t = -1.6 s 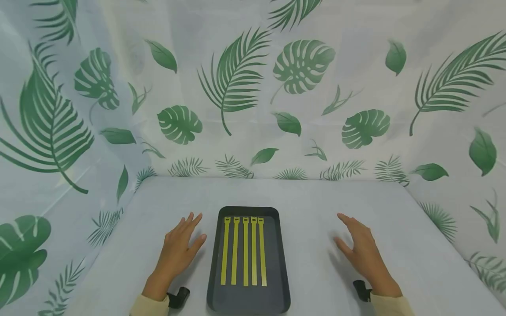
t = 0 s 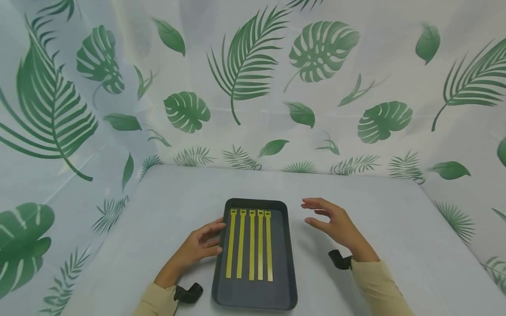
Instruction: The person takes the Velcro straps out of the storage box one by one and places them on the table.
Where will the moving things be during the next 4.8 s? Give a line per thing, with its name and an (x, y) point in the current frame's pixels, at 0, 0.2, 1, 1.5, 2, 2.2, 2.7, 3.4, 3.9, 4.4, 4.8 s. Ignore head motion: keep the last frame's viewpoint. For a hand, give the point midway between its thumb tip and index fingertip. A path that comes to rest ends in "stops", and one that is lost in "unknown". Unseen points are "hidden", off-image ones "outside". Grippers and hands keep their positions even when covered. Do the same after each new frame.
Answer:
yellow Velcro strap: (231, 242) (231, 242) (231, 242) (231, 242) (231, 242) (231, 242) (231, 242) (229, 240) (229, 237) (228, 220) (230, 212)
right hand: (312, 211) (305, 210) (281, 210) (266, 214) (251, 215) (246, 217) (241, 224) (240, 229) (238, 226) (239, 216) (241, 210)

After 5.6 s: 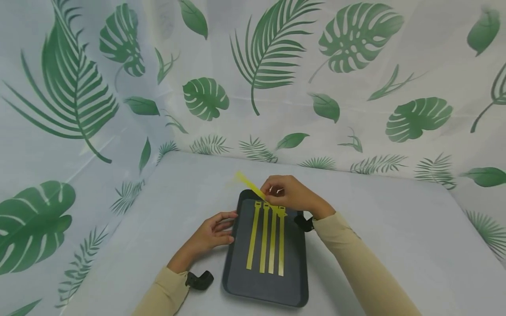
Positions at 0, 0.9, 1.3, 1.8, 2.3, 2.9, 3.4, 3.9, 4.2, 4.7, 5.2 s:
yellow Velcro strap: (263, 196) (295, 206) (312, 211) (322, 224) (323, 241) (322, 247) stops
right hand: (272, 198) (301, 207) (318, 210) (330, 222) (329, 236) (328, 242) (332, 243) (330, 234) (325, 228) (318, 222) (307, 214)

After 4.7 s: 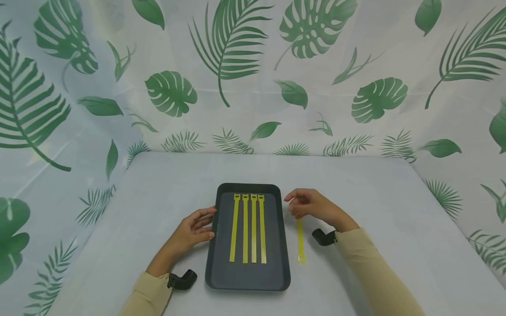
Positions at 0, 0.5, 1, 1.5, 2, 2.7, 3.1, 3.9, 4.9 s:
right hand: (296, 206) (285, 200) (275, 196) (264, 195) (255, 198) (245, 205) (244, 208) (241, 213) (242, 214)

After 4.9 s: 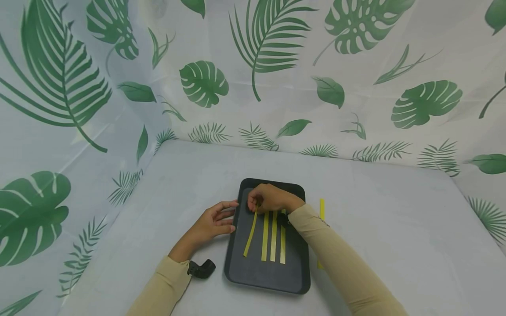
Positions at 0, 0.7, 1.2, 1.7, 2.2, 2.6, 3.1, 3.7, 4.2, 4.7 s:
yellow Velcro strap: (254, 225) (255, 216) (255, 200) (258, 197) (266, 196) (274, 192) (284, 194) (298, 199) (308, 204) (319, 211)
right hand: (263, 212) (263, 203) (263, 200) (268, 198) (275, 197) (282, 194) (292, 191) (306, 196) (317, 201) (329, 207)

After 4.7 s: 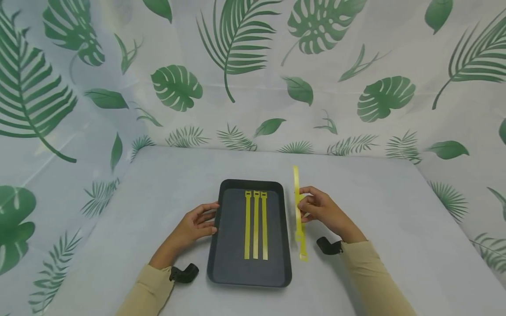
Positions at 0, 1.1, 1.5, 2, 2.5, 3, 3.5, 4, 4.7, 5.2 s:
yellow Velcro strap: (297, 205) (315, 218) (317, 223) (316, 225) (317, 224) (311, 221) stops
right hand: (306, 201) (319, 214) (321, 220) (321, 225) (325, 221) (319, 213) (311, 206) (301, 203) (290, 199) (284, 199)

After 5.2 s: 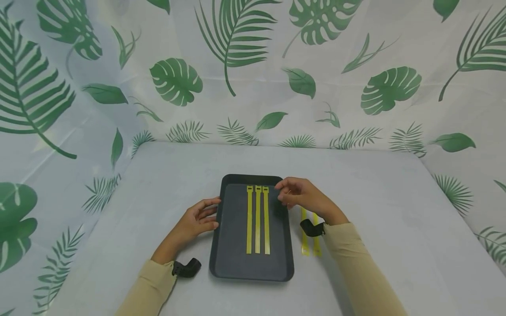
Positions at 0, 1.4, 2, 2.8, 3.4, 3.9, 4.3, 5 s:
yellow Velcro strap: (250, 219) (250, 219) (250, 219) (250, 219) (250, 219) (248, 219) (245, 216) (242, 199)
right hand: (286, 193) (266, 197) (258, 201) (255, 207) (256, 208) (255, 208) (254, 208) (250, 197)

